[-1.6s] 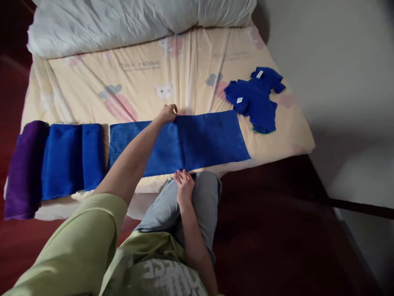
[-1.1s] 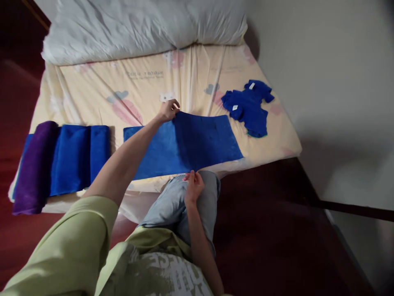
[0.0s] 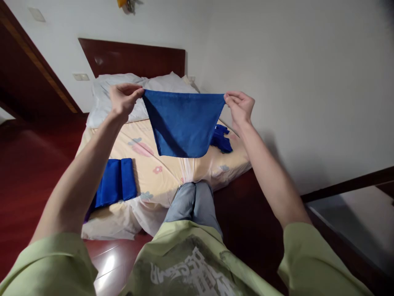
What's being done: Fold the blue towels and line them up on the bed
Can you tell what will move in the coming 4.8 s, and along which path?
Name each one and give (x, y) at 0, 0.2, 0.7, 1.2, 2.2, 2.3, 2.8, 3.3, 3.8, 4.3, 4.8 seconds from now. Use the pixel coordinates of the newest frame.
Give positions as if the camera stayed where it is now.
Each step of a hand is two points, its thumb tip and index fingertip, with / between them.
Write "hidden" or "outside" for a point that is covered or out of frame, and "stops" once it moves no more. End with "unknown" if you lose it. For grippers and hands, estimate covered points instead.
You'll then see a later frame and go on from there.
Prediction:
lighter blue towel: (183, 123) (184, 128) (185, 161) (169, 139) (167, 167) stops
left hand: (148, 88)/(141, 89) (151, 98)/(144, 93) (143, 140)/(142, 137) (136, 118)/(133, 117) (148, 187)/(147, 186) (148, 188)/(147, 187) (148, 189)/(147, 185) (163, 176)/(161, 169) (162, 179)/(160, 171) (161, 180)/(160, 172) (157, 185)/(157, 179)
right hand: (223, 91)/(224, 93) (224, 102)/(226, 103) (224, 137)/(225, 135) (195, 115)/(199, 114) (188, 179)/(190, 179) (189, 180)/(190, 179) (189, 182)/(189, 181) (176, 173)/(177, 166) (176, 168)/(178, 161) (178, 162)/(180, 156) (186, 188)/(184, 181)

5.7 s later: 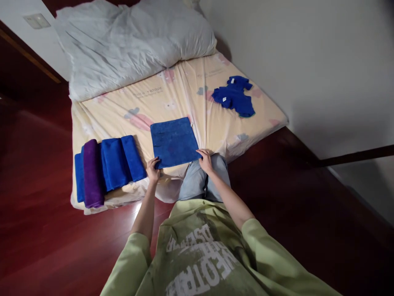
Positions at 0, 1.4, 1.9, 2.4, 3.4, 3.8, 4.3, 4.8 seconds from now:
left hand: (157, 168)/(160, 160) (154, 155)/(156, 158) (155, 156)/(157, 160) (157, 158)/(157, 160) (165, 160)/(164, 151) (164, 161)/(162, 151) (158, 162)/(160, 152) (159, 161)/(159, 157)
right hand: (201, 158)/(194, 150) (197, 145)/(200, 150) (198, 145)/(200, 149) (198, 146)/(199, 148) (197, 145)/(202, 148) (194, 154)/(193, 149) (200, 149)/(193, 143) (200, 146)/(200, 146)

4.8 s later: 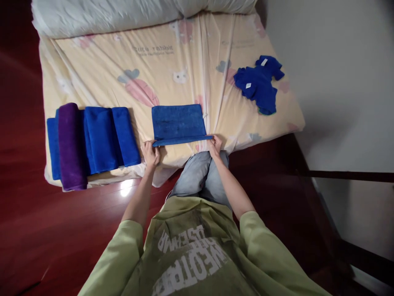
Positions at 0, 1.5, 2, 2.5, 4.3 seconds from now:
lighter blue towel: (179, 125) (180, 128) (179, 129) (180, 129) (180, 133)
left hand: (157, 147)/(158, 142) (156, 145)/(153, 140) (164, 149)/(165, 138) (166, 152)/(167, 138) (157, 144)/(154, 139)
right hand: (208, 138)/(207, 137) (211, 131)/(212, 130) (207, 133)/(209, 133) (209, 133)/(210, 134) (207, 131)/(207, 132)

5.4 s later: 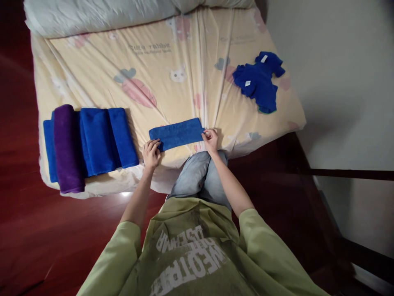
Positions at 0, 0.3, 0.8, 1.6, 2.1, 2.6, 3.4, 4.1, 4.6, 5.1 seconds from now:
lighter blue towel: (177, 134) (176, 134) (177, 134) (179, 137) (178, 137) (177, 137) (115, 138) stops
left hand: (158, 150)/(162, 144) (159, 150)/(162, 143) (162, 151)/(161, 142) (155, 145)/(149, 139) (156, 145)/(152, 140) (163, 151)/(159, 143) (125, 170)/(131, 164) (186, 148)/(188, 148) (190, 138)/(189, 139) (190, 136)/(190, 136)

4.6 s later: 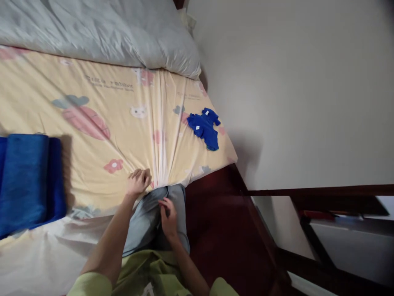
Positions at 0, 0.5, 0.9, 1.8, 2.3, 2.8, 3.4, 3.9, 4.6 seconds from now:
royal blue towel: (204, 131) (204, 131) (204, 131) (175, 154) (154, 184) (154, 187) (127, 217) (138, 249) (150, 225)
left hand: (148, 176)/(146, 177) (148, 173)/(148, 174) (148, 173)/(147, 174) (148, 174)/(147, 175) (123, 252)/(119, 240) (99, 259)/(101, 241) outside outside outside/(67, 283)
right hand: (164, 205)/(163, 197) (201, 149)/(208, 146) (203, 141)/(207, 139) (177, 188)/(174, 191) (97, 272)/(78, 285) (110, 263)/(97, 263) (162, 227)/(153, 219) (173, 244)/(166, 242) (161, 240)/(157, 239)

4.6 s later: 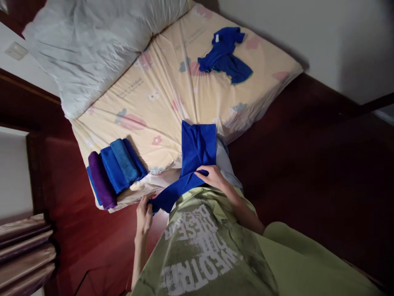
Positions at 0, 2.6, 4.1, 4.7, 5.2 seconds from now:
royal blue towel: (191, 169) (144, 170) (171, 152) (178, 135) (173, 127)
right hand: (196, 172)/(194, 173) (231, 102)/(234, 101) (296, 61)/(300, 64) (242, 50)/(243, 50) (202, 108)/(201, 99)

